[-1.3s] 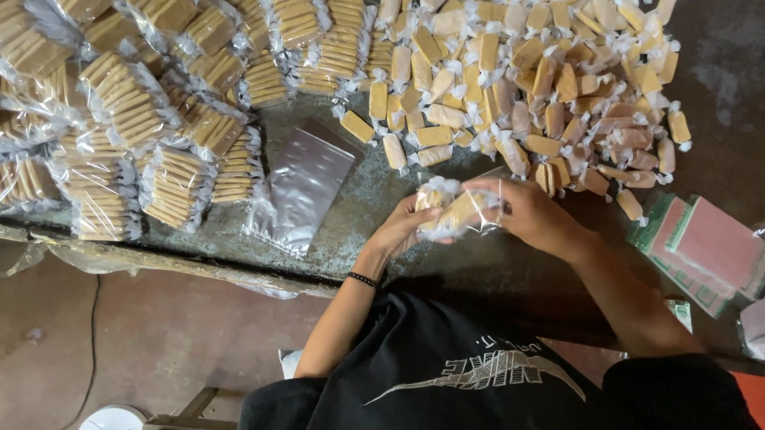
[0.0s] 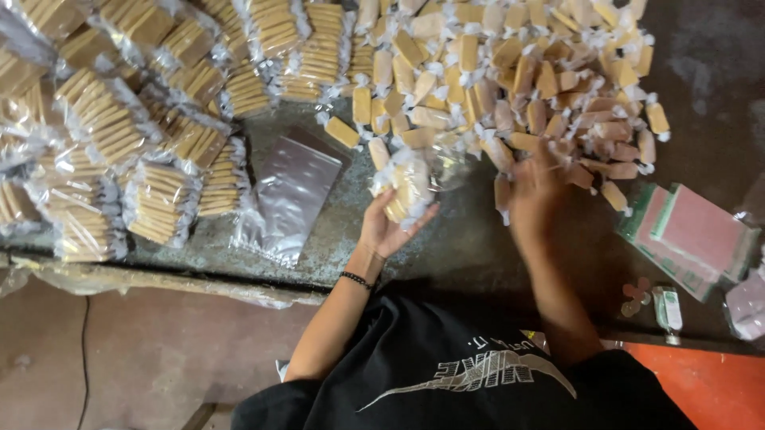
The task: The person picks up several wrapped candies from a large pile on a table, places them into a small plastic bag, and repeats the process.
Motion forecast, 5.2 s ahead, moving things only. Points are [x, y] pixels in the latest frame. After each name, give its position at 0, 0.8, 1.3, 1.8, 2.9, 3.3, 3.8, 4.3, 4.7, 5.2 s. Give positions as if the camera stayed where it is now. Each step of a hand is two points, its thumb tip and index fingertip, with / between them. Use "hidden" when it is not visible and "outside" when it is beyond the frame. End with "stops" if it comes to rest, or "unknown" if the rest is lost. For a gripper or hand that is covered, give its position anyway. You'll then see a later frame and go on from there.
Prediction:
clear plastic bag of candies: [408, 185] [363, 145] [367, 139] [365, 141] [374, 148] [382, 158] [410, 196] [420, 200] [422, 194] [434, 201]
handful of wrapped yellow candies: hidden [483, 211] [470, 229] [508, 182] [431, 195] [480, 146] [442, 209] hidden hidden hidden
left hand: [391, 189]/[414, 176] [341, 150]/[366, 134] [344, 148]/[367, 135] [343, 148]/[366, 132] [354, 154]/[374, 133] [364, 158]/[386, 139] [393, 191]/[406, 173] [395, 191]/[418, 177] [387, 208]/[425, 170] [424, 178]/[423, 181]
right hand: [521, 165]/[522, 155] [478, 219]/[488, 202] [462, 242]/[469, 226] [508, 192]/[516, 169] [430, 211]/[438, 183] [470, 165]/[483, 137] [452, 216]/[439, 199] [456, 178]/[447, 158] [458, 183]/[455, 165] [445, 188]/[447, 170]

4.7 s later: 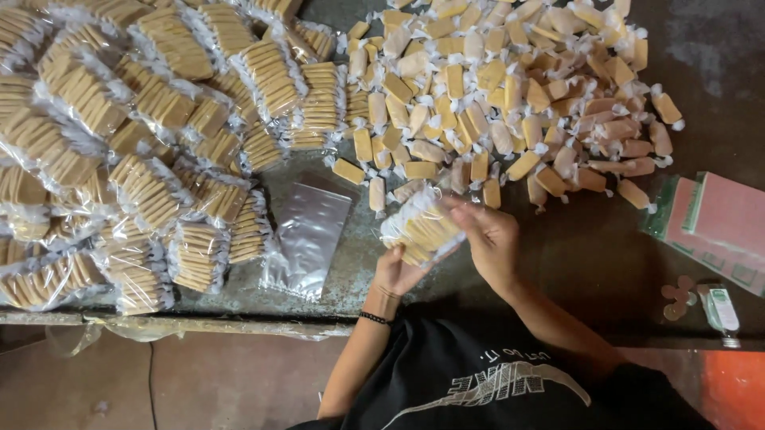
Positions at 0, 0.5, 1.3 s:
left hand: [392, 243]/[425, 202] [423, 210]/[423, 213] [412, 235]/[397, 226]
right hand: [451, 214]/[446, 198] [444, 217]/[444, 200] [450, 212]/[452, 220]

